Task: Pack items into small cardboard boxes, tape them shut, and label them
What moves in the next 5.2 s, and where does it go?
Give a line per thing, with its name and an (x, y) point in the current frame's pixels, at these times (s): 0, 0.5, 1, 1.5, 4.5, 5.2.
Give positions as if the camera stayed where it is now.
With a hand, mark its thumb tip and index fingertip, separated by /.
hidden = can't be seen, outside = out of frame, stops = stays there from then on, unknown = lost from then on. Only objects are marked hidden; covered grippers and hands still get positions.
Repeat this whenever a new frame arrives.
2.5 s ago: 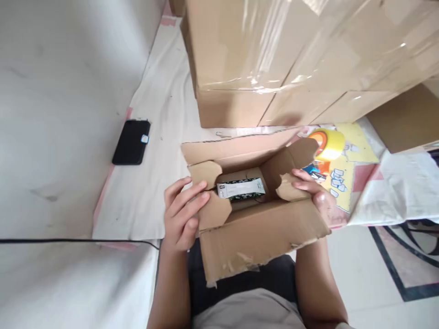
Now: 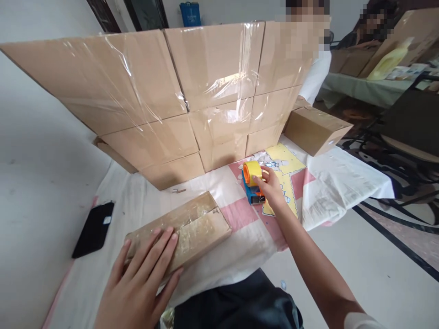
small cardboard box: (182, 233) (186, 235) (185, 235) (185, 242) (138, 251) (138, 251)
tape dispenser with yellow roll: (252, 181) (254, 186) (253, 184) (255, 191) (238, 185) (238, 185)
strip of clear tape: hidden hidden hidden hidden (142, 246) (125, 285)
left hand: (176, 269)/(178, 237) (181, 264)/(181, 233) (179, 265)/(181, 235) (178, 269)/(182, 241) (116, 263)/(101, 257) (136, 300)/(133, 273)
right hand: (253, 175)/(258, 169) (249, 180)/(255, 177) (250, 181)/(250, 178) (254, 185)/(251, 183) (252, 164)/(249, 169) (122, 274)/(123, 291)

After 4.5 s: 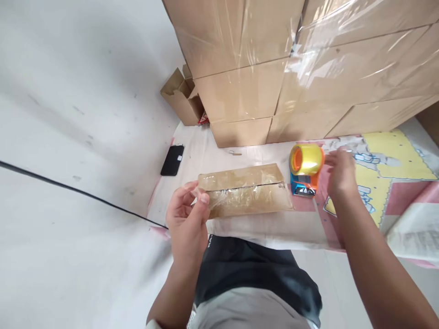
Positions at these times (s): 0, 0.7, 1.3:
strip of clear tape: (223, 190) (208, 211) (235, 194)
left hand: (207, 194)/(196, 186) (213, 224)/(209, 205) (239, 242)/(234, 201)
right hand: (342, 150)/(333, 155) (211, 204)/(212, 215) (234, 182)/(236, 190)

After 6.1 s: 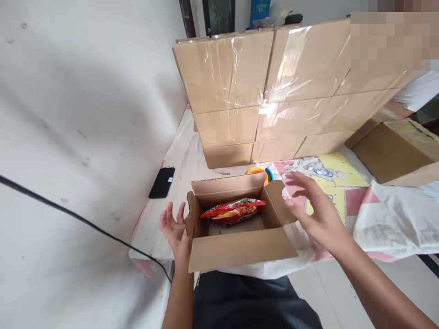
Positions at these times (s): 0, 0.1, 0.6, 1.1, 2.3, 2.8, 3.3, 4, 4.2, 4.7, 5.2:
tape dispenser with yellow roll: (261, 175) (261, 175) (261, 175) (261, 175) (298, 188) (405, 235) (404, 220) outside outside hidden outside
small cardboard box: (240, 224) (241, 230) (237, 230) (235, 225) (240, 219) (222, 224) stops
left hand: (189, 227)/(168, 214) (193, 233)/(192, 219) (191, 237)/(194, 223) (194, 230)/(179, 210) (244, 221)/(244, 208) (332, 221)/(318, 208) (365, 226)/(340, 227) (346, 228)/(329, 236) (305, 266)/(293, 255) unknown
right hand: (287, 202)/(286, 175) (290, 214)/(274, 192) (287, 203)/(276, 184) (266, 206)/(259, 190) (290, 178)/(284, 178) (419, 206)/(371, 222) (429, 210)/(370, 219) outside unknown

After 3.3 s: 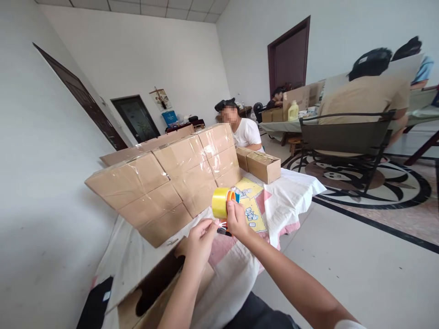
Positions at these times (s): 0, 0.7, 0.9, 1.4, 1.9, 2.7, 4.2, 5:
tape dispenser with yellow roll: (224, 208) (218, 183) (232, 210) outside (253, 318) (241, 310) (218, 219) (218, 219)
strip of clear tape: hidden (215, 221) hidden hidden hidden hidden (155, 312) (172, 270)
left hand: (220, 220)/(222, 228) (213, 227)/(217, 237) (211, 268)/(207, 268) unknown
right hand: (229, 198)/(230, 213) (233, 156)/(223, 168) unknown

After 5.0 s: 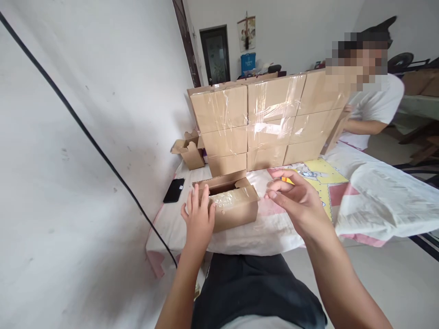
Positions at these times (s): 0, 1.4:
strip of clear tape: (259, 196) (233, 186)
left hand: (211, 203)/(207, 186) (240, 209)/(244, 196)
right hand: (268, 191)/(273, 178) (236, 184)/(237, 171)

